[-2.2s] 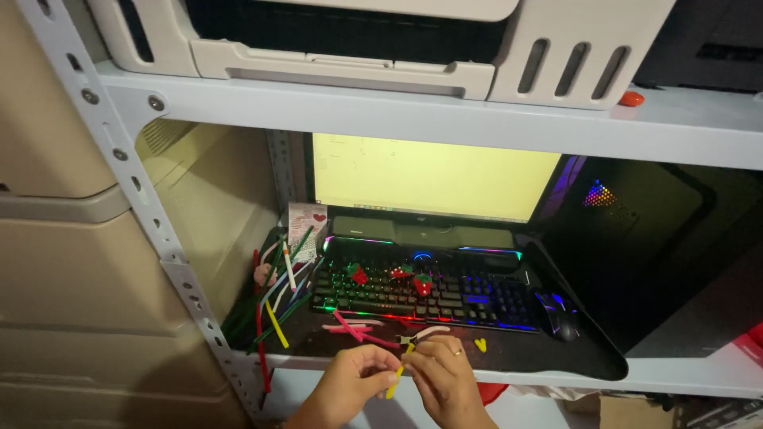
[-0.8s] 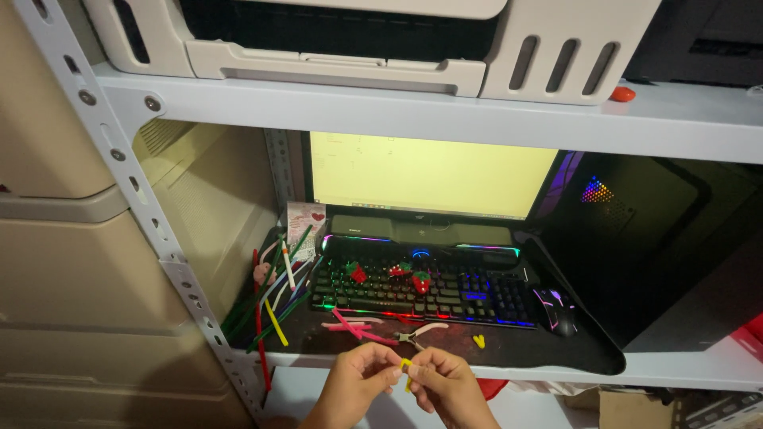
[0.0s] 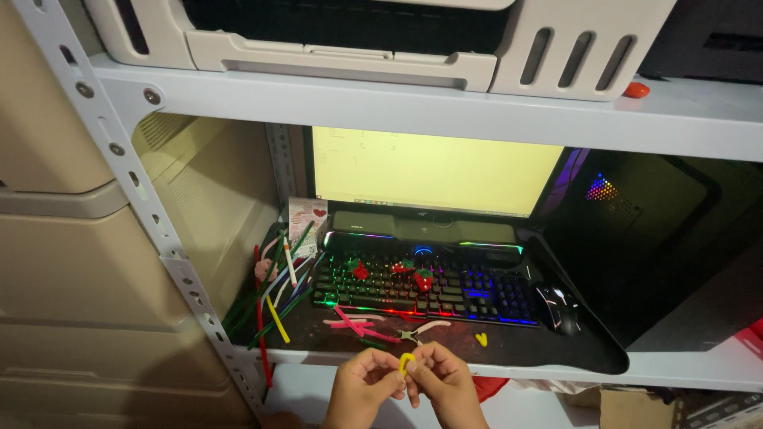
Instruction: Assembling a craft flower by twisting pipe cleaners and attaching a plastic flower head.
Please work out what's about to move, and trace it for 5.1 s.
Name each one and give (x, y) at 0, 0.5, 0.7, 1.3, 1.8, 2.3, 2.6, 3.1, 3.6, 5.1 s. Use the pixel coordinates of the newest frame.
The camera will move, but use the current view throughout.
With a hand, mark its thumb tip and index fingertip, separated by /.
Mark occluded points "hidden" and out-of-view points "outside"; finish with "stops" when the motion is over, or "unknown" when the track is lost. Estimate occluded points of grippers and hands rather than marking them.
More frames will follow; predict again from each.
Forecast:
short yellow pipe cleaner: (407, 360) (408, 362) (408, 363) (403, 370) (407, 366) (411, 369) stops
left hand: (396, 379)/(399, 370) (402, 380)/(400, 376) (400, 380)/(400, 377) (400, 375)/(393, 380) (397, 383)/(397, 374) (403, 386)/(396, 381) (406, 386)/(400, 383) (408, 390)/(402, 386) (411, 390)/(397, 388) (396, 382)/(402, 374)
right hand: (412, 366)/(412, 364) (414, 368)/(416, 366) (413, 369)/(415, 368) (413, 366)/(407, 367) (414, 357)/(401, 356) (420, 370)/(399, 372) (419, 372)/(404, 372) (419, 372)/(406, 374) (425, 370)/(410, 375) (420, 381)/(422, 361)

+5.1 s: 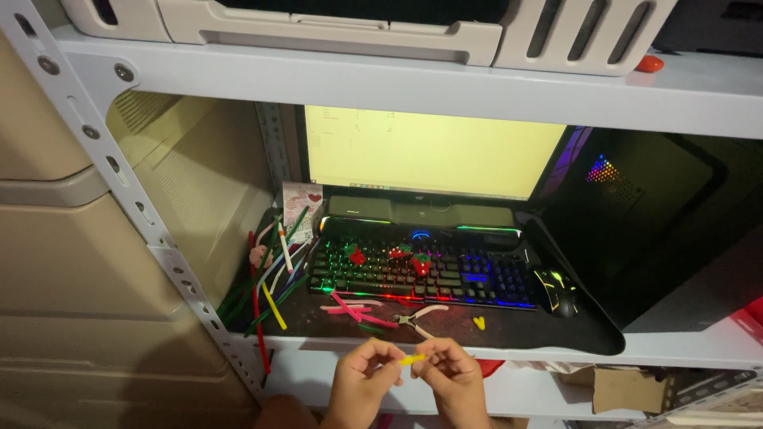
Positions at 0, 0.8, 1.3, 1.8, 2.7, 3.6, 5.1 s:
left hand: (395, 369)/(400, 361) (402, 366)/(409, 341) (411, 366)/(413, 351) (397, 355)/(404, 350) (405, 363)/(410, 345) (405, 363)/(410, 359) (408, 366)/(409, 361)
right hand: (418, 369)/(421, 349) (407, 374)/(408, 373) (421, 360)/(417, 356) (425, 359)/(416, 357) (418, 360)/(413, 356) (423, 365)/(420, 365) (425, 367)/(424, 368)

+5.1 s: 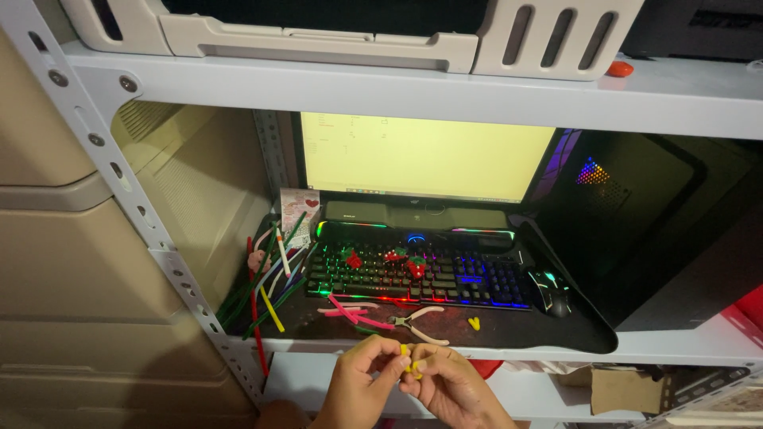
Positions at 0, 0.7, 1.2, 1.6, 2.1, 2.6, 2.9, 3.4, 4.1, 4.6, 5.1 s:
short yellow pipe cleaner: (410, 360) (412, 360) (415, 361) (415, 355) (419, 362) (403, 346) (406, 349) (419, 365) (413, 360) (417, 370) (415, 376)
left hand: (403, 365)/(404, 359) (408, 368)/(409, 366) (406, 377)/(414, 355) (410, 368)/(403, 343) (414, 376)/(410, 355) (399, 357)/(384, 335) (406, 360)/(397, 342) (410, 368)/(414, 357) (408, 365)/(403, 353) (410, 380)/(411, 368) (409, 382)/(408, 377)
right hand: (420, 366)/(419, 367) (421, 376)/(422, 368) (417, 373)/(408, 365) (425, 369)/(416, 379) (425, 373)/(426, 387) (418, 365)/(415, 357) (418, 368)/(416, 354) (431, 375)/(426, 370) (420, 374)/(418, 369) (420, 376)/(415, 373) (418, 380)/(412, 379)

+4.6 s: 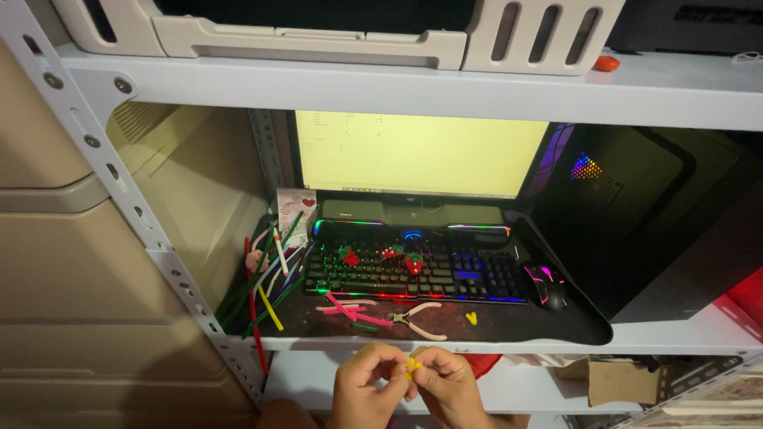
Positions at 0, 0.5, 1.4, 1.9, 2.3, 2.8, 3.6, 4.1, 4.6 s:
short yellow pipe cleaner: (411, 367) (410, 372) (408, 375) (407, 365) (415, 361) (418, 360) (418, 359) (416, 357) (424, 349)
left hand: (405, 377)/(406, 365) (404, 379)/(402, 374) (395, 383)/(402, 375) (399, 379)/(396, 372) (406, 379)/(408, 370) (408, 381)/(412, 370) (409, 379)/(404, 376) (407, 372)/(409, 358) (413, 374)/(421, 358)
right hand: (415, 373)/(410, 370) (413, 377)/(408, 375) (418, 378)/(419, 375) (414, 381)/(412, 364) (422, 377)/(417, 364) (423, 374)/(415, 366) (422, 370)/(416, 361) (426, 361)/(417, 356) (428, 360)/(417, 350)

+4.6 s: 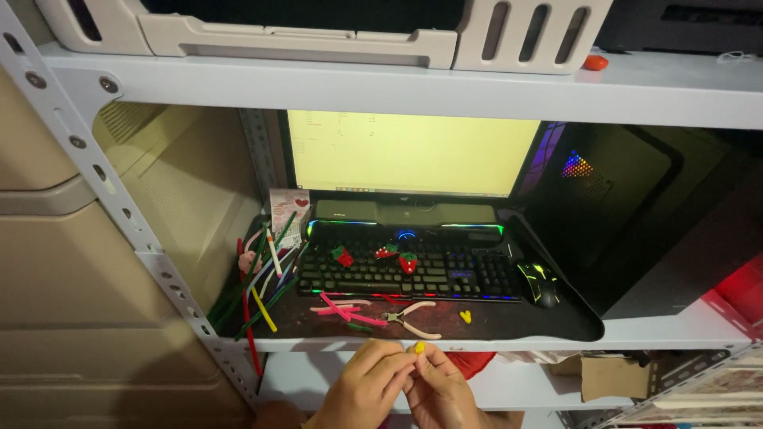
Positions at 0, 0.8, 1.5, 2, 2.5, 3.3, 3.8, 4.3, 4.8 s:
left hand: (408, 373)/(416, 357) (411, 371)/(419, 355) (405, 361)/(412, 346) (408, 363)/(423, 352) (415, 368)/(425, 361) (412, 352)/(418, 352) (405, 349)/(417, 329) (415, 356)/(422, 337) (412, 352)/(408, 322)
right hand: (423, 358)/(413, 349) (423, 361)/(412, 354) (422, 363)/(414, 359) (421, 364)/(414, 363) (420, 367)/(415, 365) (422, 362)/(417, 359) (427, 357)/(421, 354) (426, 359)/(421, 356) (428, 351)/(424, 349)

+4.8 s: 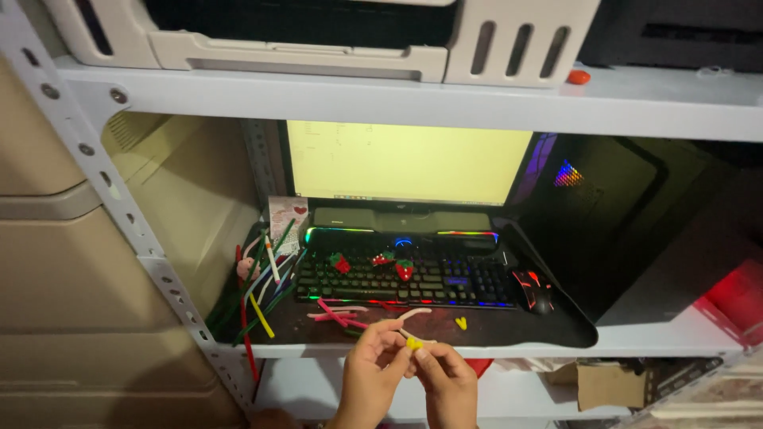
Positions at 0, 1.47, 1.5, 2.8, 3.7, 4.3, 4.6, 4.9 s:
short yellow pipe cleaner: (414, 344) (411, 359) (411, 359) (414, 357) (415, 356) (417, 348) (438, 339) (481, 328)
left hand: (407, 357)/(403, 327) (403, 358)/(403, 329) (403, 357)/(402, 327) (406, 365)/(412, 352) (409, 365)/(407, 353) (406, 347)/(413, 345) (414, 354)/(417, 340) (449, 333)/(453, 326)
right hand: (423, 357)/(419, 354) (422, 361)/(413, 352) (422, 361)/(414, 354) (416, 368)/(412, 362) (425, 359)/(419, 353) (422, 359)/(418, 352) (444, 349)/(441, 344) (489, 334)/(482, 337)

